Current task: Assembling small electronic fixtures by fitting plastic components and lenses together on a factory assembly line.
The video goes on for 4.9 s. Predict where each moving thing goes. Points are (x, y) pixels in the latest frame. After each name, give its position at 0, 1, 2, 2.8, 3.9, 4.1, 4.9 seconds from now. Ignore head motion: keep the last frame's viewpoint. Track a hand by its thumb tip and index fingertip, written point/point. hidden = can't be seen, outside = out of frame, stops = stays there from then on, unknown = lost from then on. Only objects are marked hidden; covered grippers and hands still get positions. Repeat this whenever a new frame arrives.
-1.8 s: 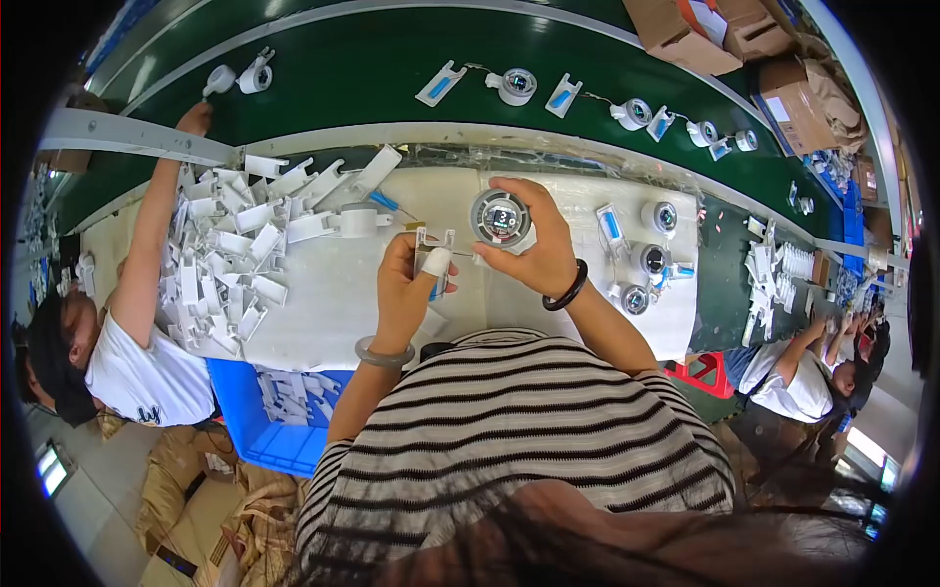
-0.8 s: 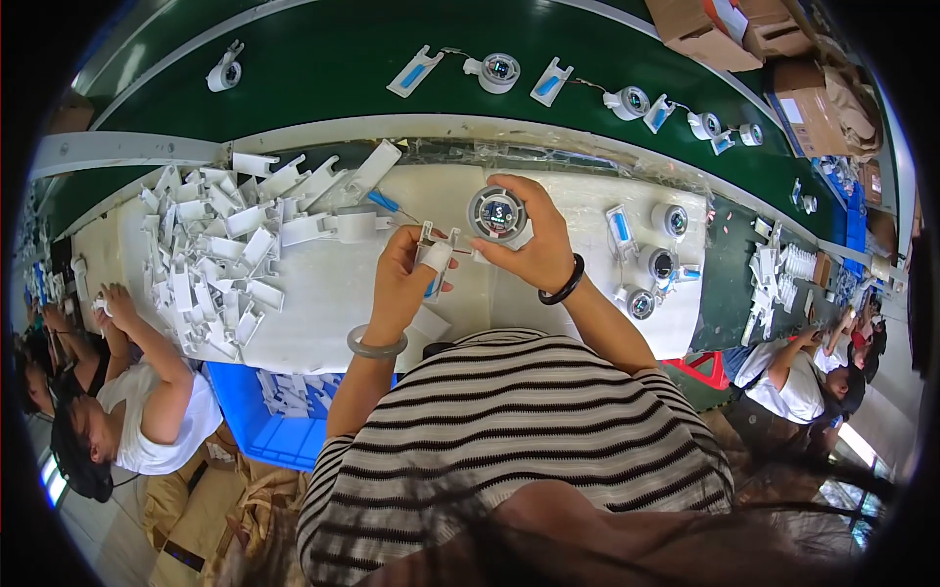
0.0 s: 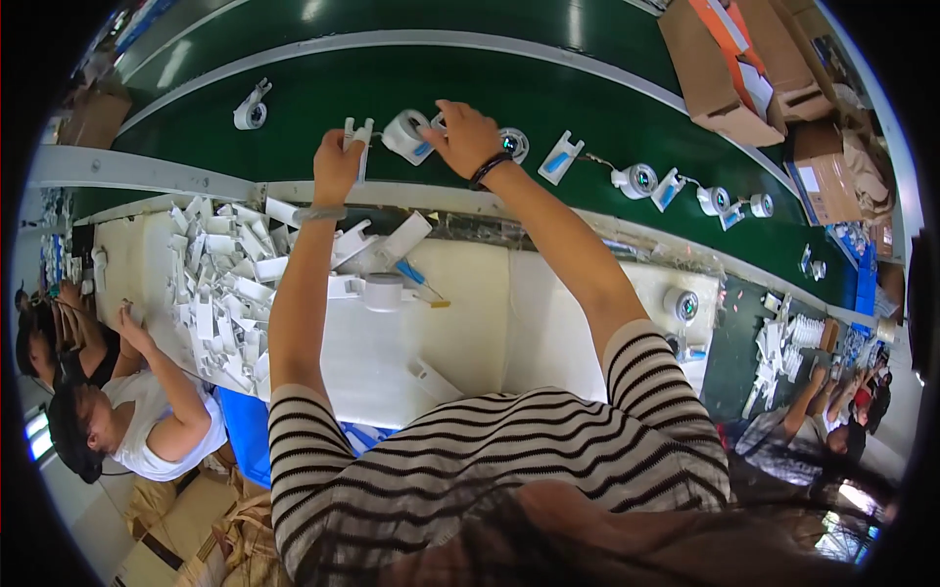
white mini fan with wired battery handle: (405, 135) (284, 170) stops
white mini fan with wired battery handle: (510, 147) (493, 277) (526, 356) (522, 365) (508, 332) (524, 383) (518, 355)
left hand: (367, 143)/(357, 130) (463, 255)/(475, 236) (502, 341)/(514, 302) (510, 333)/(512, 301) (501, 343)/(500, 322) (509, 355)/(511, 338) (467, 327)/(467, 317)
right hand: (433, 133)/(445, 108) (501, 260)/(505, 246) (520, 321)/(524, 319) (526, 322)/(526, 321) (521, 312)/(527, 262) (512, 327)/(479, 303) (501, 281)/(490, 316)

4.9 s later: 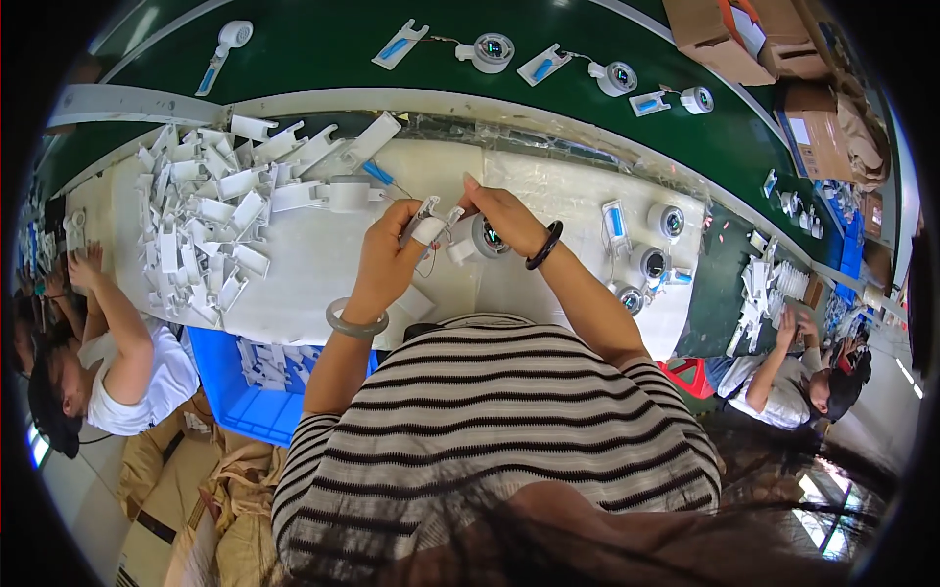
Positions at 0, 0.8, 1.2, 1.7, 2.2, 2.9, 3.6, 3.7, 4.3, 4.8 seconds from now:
white mini fan with wired battery handle: (486, 235) (475, 216) (461, 181) (372, 84) (226, 26) stops
white mini fan with wired battery handle: (491, 53) (491, 53) (491, 53) (491, 53) (455, 53) (469, 158) (472, 179) stops
left hand: (433, 226)/(434, 217) (423, 219)/(424, 209) (411, 199)/(412, 189) (340, 107)/(340, 94) (347, 50)/(346, 28) (395, 137)/(408, 115) (433, 180)/(441, 143) (432, 184)/(443, 143) (443, 184)/(446, 157) (448, 178)/(446, 150)
right hand: (469, 178)/(459, 220) (472, 167)/(461, 210) (467, 145)/(457, 188) (397, 55)/(396, 98) (392, 49)/(395, 42) (443, 135)/(437, 120) (458, 170)/(457, 157) stops

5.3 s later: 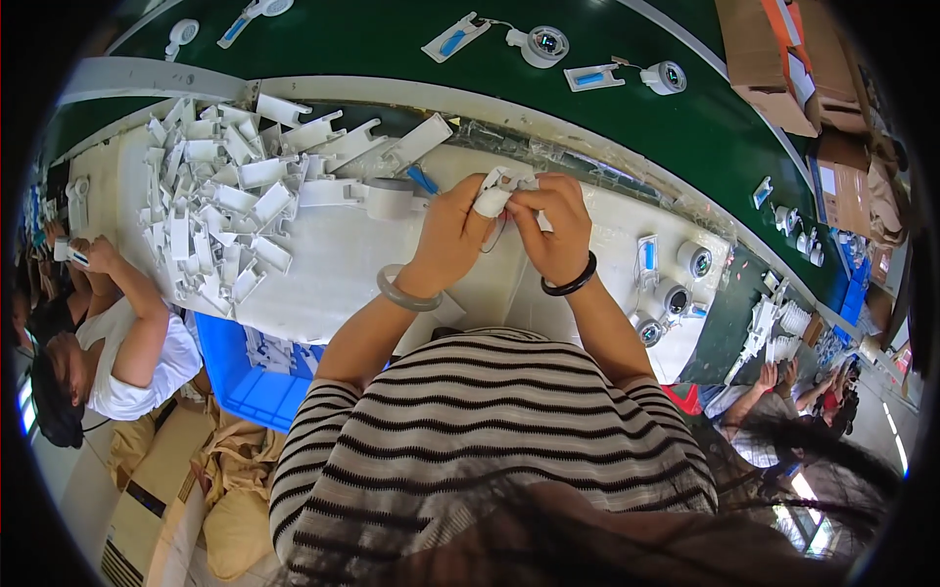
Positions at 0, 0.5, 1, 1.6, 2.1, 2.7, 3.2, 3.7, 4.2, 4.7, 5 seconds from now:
white mini fan with wired battery handle: (523, 198) (544, 177) (546, 179) (554, 174) (568, 176) (599, 162) (665, 115) (651, 81) stops
white mini fan with wired battery handle: (545, 45) (545, 45) (545, 45) (545, 45) (545, 45) (545, 45) (545, 45) (412, 20) (592, 96) (714, 269) (682, 342)
left hand: (500, 200)/(505, 190) (486, 203)/(486, 183) (489, 207)/(490, 193) (488, 200)/(489, 186) (498, 194)/(499, 190) (525, 175)/(523, 174) (518, 91)/(528, 71) (347, 38)/(331, 24) (450, 104)/(465, 76) (477, 176)/(502, 158) (498, 168)/(515, 149)
right hand: (515, 205)/(524, 196) (521, 188)/(551, 143) (522, 189)/(552, 144) (526, 186)/(555, 143) (536, 185)/(563, 146) (560, 169)/(591, 136) (641, 107)/(674, 102) (544, 174)/(553, 147) (503, 119)/(511, 82) (540, 196)/(543, 174) (550, 207)/(560, 191)

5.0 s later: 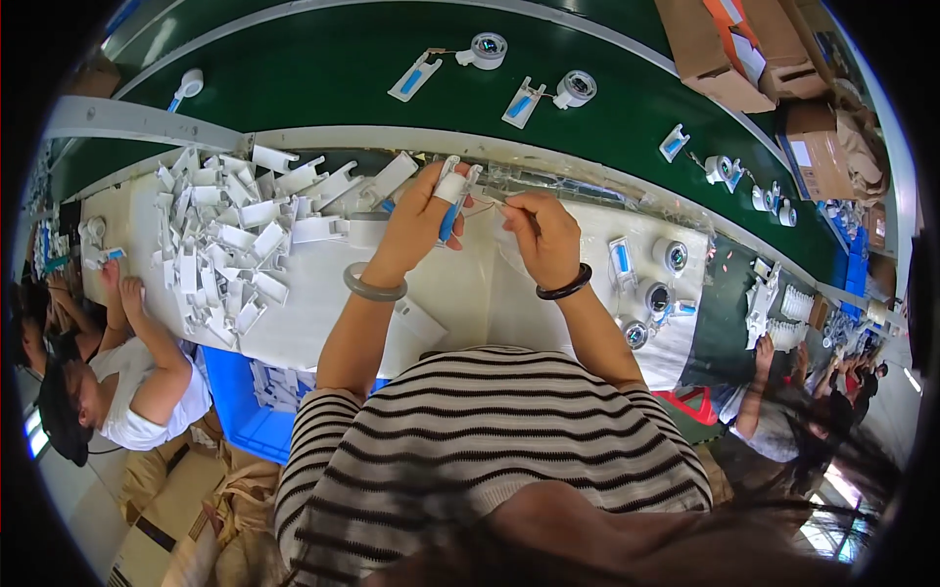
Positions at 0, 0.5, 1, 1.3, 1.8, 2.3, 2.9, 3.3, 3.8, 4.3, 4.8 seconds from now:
white mini fan with wired battery handle: (507, 227) (487, 230) (480, 219) (482, 218) (481, 215) (475, 208) (509, 177) (532, 172) (535, 171) (529, 148) (515, 96)
left hand: (451, 188)/(466, 170) (474, 232)/(484, 200) (462, 245)/(485, 199) (465, 248)/(488, 201) (474, 245)/(486, 209) (485, 230)/(492, 208) (468, 225)/(469, 207) (449, 220)/(450, 213) (451, 218)/(453, 211) (454, 193)/(460, 196) (460, 132)/(467, 137)
right hand: (504, 217)/(509, 200) (496, 227)/(499, 215) (494, 234)/(496, 223) (497, 234)/(499, 225) (496, 232)/(498, 224) (495, 234)/(498, 226) (500, 212)/(508, 173) (498, 210)/(524, 160) (498, 209)/(524, 162) (501, 188)/(526, 145) (501, 130)/(525, 97)

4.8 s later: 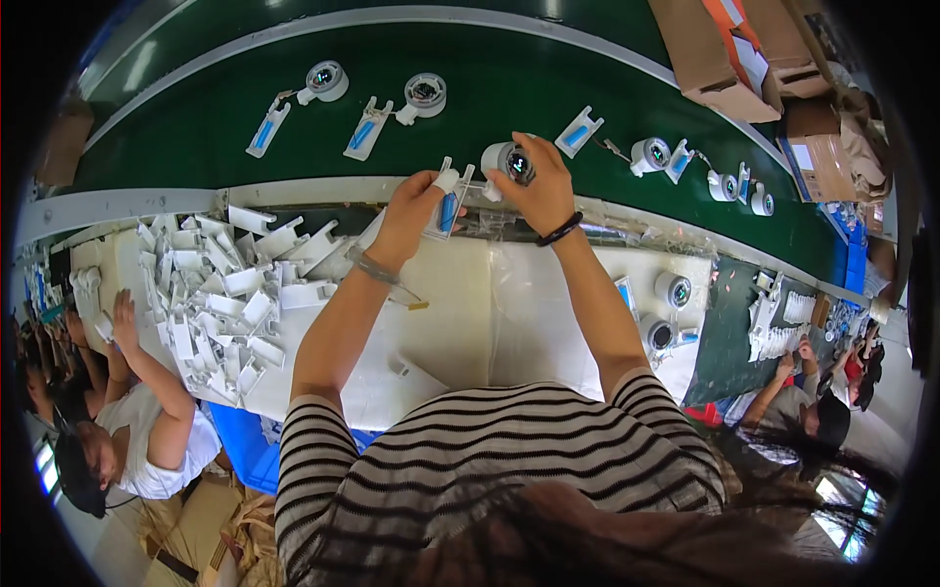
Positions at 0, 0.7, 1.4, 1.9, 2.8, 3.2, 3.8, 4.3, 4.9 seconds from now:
white mini fan with wired battery handle: (508, 166) (463, 105) stops
white mini fan with wired battery handle: (326, 81) (310, 88) (409, 279) (502, 384) (506, 333) (507, 326) (506, 317) (500, 314) (496, 307)
left hand: (446, 179)/(454, 181) (265, 131)/(252, 123) (381, 287)/(406, 249) (423, 282)/(432, 231) (461, 320)/(480, 270) (469, 324)/(488, 272) (474, 320)/(489, 268) (491, 306)/(490, 271) (485, 288)/(484, 272)
right hand: (492, 173)/(516, 133) (498, 211)/(498, 189) (439, 258)/(433, 239) (475, 324)/(463, 319) (502, 297)/(500, 286) stops

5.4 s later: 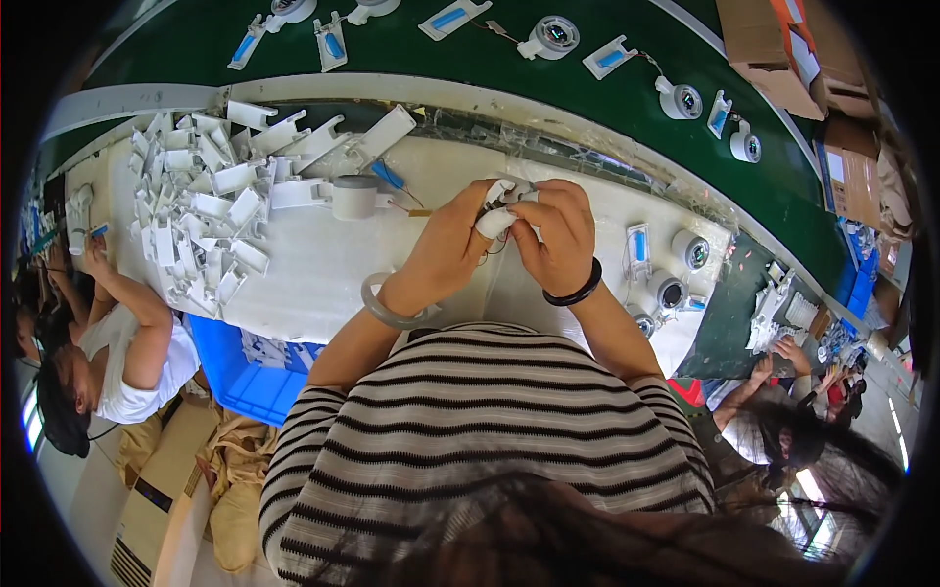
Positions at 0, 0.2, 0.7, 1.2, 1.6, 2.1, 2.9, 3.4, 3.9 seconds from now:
white mini fan with wired battery handle: (526, 205) (526, 210) (526, 216) (532, 201) (547, 177) (547, 242) (561, 250) (589, 206) (746, 175)
white mini fan with wired battery handle: (554, 37) (554, 37) (554, 37) (554, 37) (554, 37) (554, 37) (554, 37) (554, 37) (414, 13)
left hand: (499, 219)/(506, 193) (507, 216)/(513, 193) (509, 222)/(517, 201) (514, 217)/(518, 191) (480, 217)/(476, 193) (468, 262)/(467, 245) (474, 266)/(478, 251) (470, 222)/(482, 197) (338, 23)/(328, 1)
right hand: (515, 218)/(514, 206) (515, 225)/(515, 213) (517, 227)/(518, 218) (540, 208)/(552, 164) (527, 205)/(568, 149) (527, 263)/(572, 210) (532, 267)/(577, 215) (571, 225)/(616, 178) (750, 168)/(749, 176)

